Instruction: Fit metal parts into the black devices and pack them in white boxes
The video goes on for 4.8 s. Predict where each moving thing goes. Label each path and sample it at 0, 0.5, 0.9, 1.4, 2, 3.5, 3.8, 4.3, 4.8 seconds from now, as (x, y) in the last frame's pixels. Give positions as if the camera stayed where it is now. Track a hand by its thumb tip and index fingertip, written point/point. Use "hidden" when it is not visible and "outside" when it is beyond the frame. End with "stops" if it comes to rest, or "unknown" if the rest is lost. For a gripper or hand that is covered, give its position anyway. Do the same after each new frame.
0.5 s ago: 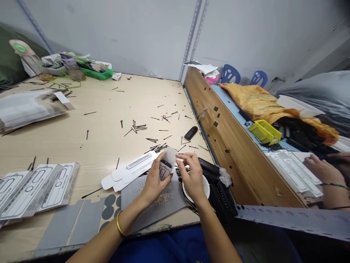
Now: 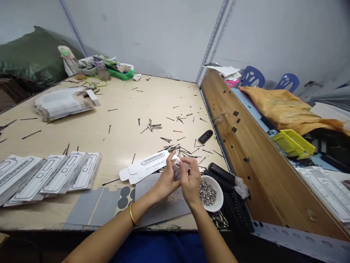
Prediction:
white printed box: (176, 169) (175, 172) (134, 154) (72, 166) stops
black oblong device: (206, 137) (206, 137) (206, 137) (206, 137) (201, 136) (172, 170) (186, 182) (186, 171) (186, 161)
left hand: (185, 178)/(175, 152) (183, 178)/(177, 162) (146, 158)/(137, 154) unknown
right hand: (181, 166)/(178, 164) (179, 173)/(175, 168) (194, 171)/(192, 166) (204, 191)/(201, 192) (212, 185)/(210, 186) (190, 185)/(189, 181) (209, 186)/(207, 184) (169, 159)/(172, 156) (167, 153)/(170, 148)

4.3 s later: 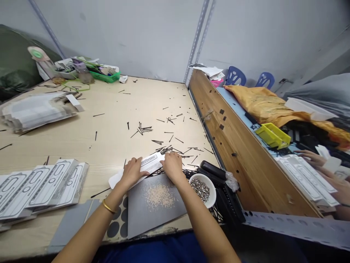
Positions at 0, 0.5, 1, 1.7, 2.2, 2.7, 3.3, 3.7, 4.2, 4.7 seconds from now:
white printed box: (143, 164) (142, 165) (147, 194) (159, 201) (163, 204) (167, 198) (159, 177) (156, 171) (176, 170) (174, 168)
black oblong device: (178, 173) (177, 163) (177, 163) (177, 163) (177, 163) (177, 163) (168, 171) (155, 167) (175, 169) (173, 167)
left hand: (149, 172)/(145, 159) (144, 161)/(141, 160) (157, 170)/(159, 163) (165, 174)/(162, 167) (171, 179)/(156, 162) (166, 196)/(165, 174) (160, 183)/(161, 165) (164, 172)/(155, 152) (181, 176)/(175, 153) (179, 173)/(172, 152)
right hand: (162, 162)/(165, 159) (159, 156)/(161, 151) (166, 159)/(168, 158) (166, 169)/(165, 169) (170, 165)/(170, 169) unknown

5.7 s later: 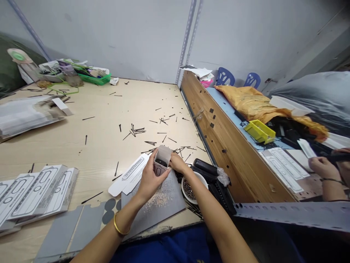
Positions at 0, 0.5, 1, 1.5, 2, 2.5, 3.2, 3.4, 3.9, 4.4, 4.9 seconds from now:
white printed box: (161, 162) (166, 164) (165, 168) (145, 165) (61, 182) stops
white printed box: (130, 174) (130, 174) (130, 174) (130, 174) (130, 174) (142, 168) (134, 174) stops
black oblong device: hidden hidden (204, 174) (204, 174) (204, 174) (204, 174) (204, 174) (208, 174) (181, 154) (163, 173) (161, 173)
left hand: (170, 169)/(158, 149) (172, 170)/(163, 151) (172, 174)/(160, 151) (149, 171)/(139, 159) (87, 166)/(73, 162) (147, 167)/(143, 165) (187, 167)/(190, 164) (200, 174)/(204, 170) (183, 159)/(178, 146) (158, 166)/(162, 165) (157, 168)/(158, 166)
right hand: (168, 162)/(167, 161) (175, 159)/(173, 157) (166, 167)/(163, 164) (178, 173)/(177, 162) (193, 182)/(191, 183) (193, 186)/(191, 188) (193, 186)/(191, 187) (193, 185)/(190, 187) (196, 179)/(194, 179) (178, 182)/(176, 183) (176, 182)/(174, 184)

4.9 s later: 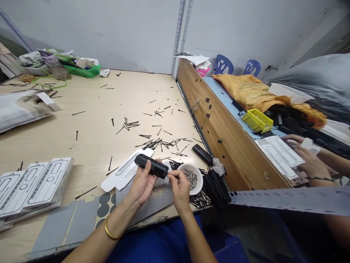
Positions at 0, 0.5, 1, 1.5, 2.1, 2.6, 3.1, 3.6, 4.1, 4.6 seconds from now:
white printed box: (125, 170) (125, 170) (128, 165) (132, 192) (139, 205) (138, 176) (139, 172) (131, 173) (137, 167) (144, 172)
black oblong device: (151, 166) (166, 165) (148, 183) (148, 183) (148, 183) (148, 183) (153, 182) (123, 173) (128, 174) hidden
left hand: (150, 161)/(151, 159) (157, 155)/(160, 153) (133, 169)/(127, 158) (143, 179)/(150, 173) (153, 180)/(143, 161) (142, 181)/(136, 156) (143, 179)/(136, 164) (138, 180)/(130, 163) (147, 173)/(136, 156) (155, 177)/(146, 156)
right hand: (169, 175)/(168, 176) (187, 168)/(186, 169) (143, 160)/(146, 154) (153, 160)/(161, 156) (157, 161)/(159, 163) (157, 159)/(156, 160) (163, 179)/(158, 173) (163, 152)/(161, 157) (167, 158)/(167, 159) (161, 168)/(154, 173)

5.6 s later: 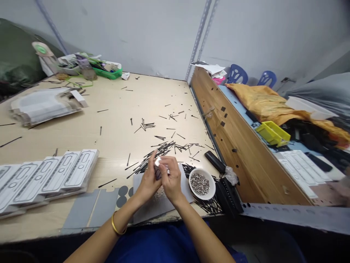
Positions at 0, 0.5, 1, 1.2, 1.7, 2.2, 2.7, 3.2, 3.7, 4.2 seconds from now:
white printed box: (159, 167) (153, 164) (43, 172) stops
black oblong device: (215, 162) (215, 162) (215, 162) (215, 162) (215, 162) (215, 162) (215, 162) (215, 162) (191, 128) (177, 135)
black oblong device: hidden hidden (229, 192) (230, 190) (211, 160) (182, 143) (182, 143) (182, 143) (172, 134) (167, 145)
black oblong device: hidden hidden (222, 194) (220, 192) (204, 164) (172, 149) (172, 149) (172, 149) (167, 147) (164, 149)
pile of thin black sticks: (156, 153) (156, 153) (156, 153) (156, 153) (156, 153) (158, 154) (168, 148) (180, 152) (178, 155) (178, 155)
bunch of thin black sticks: (210, 207) (210, 207) (210, 207) (210, 207) (210, 207) (210, 207) (219, 180) (190, 159) hidden hidden
left hand: (166, 172)/(155, 151) (156, 163)/(149, 154) (139, 166)/(133, 152) (175, 191)/(174, 171) (172, 203)/(178, 181) (143, 162)/(142, 148) (164, 160)/(161, 144) (169, 163)/(169, 151) (169, 143)/(170, 133) (166, 143)/(165, 137)
right hand: (162, 165)/(159, 163) (169, 173)/(170, 160) (221, 195)/(222, 188) (222, 201)/(228, 191) (209, 171)/(208, 161) (217, 180)/(219, 173) (214, 187)/(215, 175) (189, 161)/(187, 150) (188, 134)/(190, 127) (180, 142)/(178, 135)

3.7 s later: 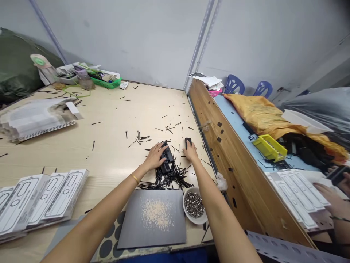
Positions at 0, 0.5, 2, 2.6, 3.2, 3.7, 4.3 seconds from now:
black oblong device: (188, 143) (173, 153) (163, 158) stops
black oblong device: (167, 152) (160, 170) (160, 170) (160, 170) (160, 170) (160, 170) (162, 176)
black oblong device: (163, 163) (159, 167) (154, 192) (153, 196) (174, 230) (120, 159) (112, 165)
left hand: (165, 159)/(167, 148) (161, 162)/(160, 154) (150, 185)/(154, 186) (154, 190)/(150, 184) (184, 225)/(185, 207) (130, 163)/(124, 151) (150, 173)/(156, 168)
right hand: (184, 149)/(187, 141) (176, 160)/(174, 151) (173, 206)/(171, 204) (170, 210)/(167, 210) (176, 178)/(174, 173) (195, 199)/(192, 201) (195, 198)/(191, 198)

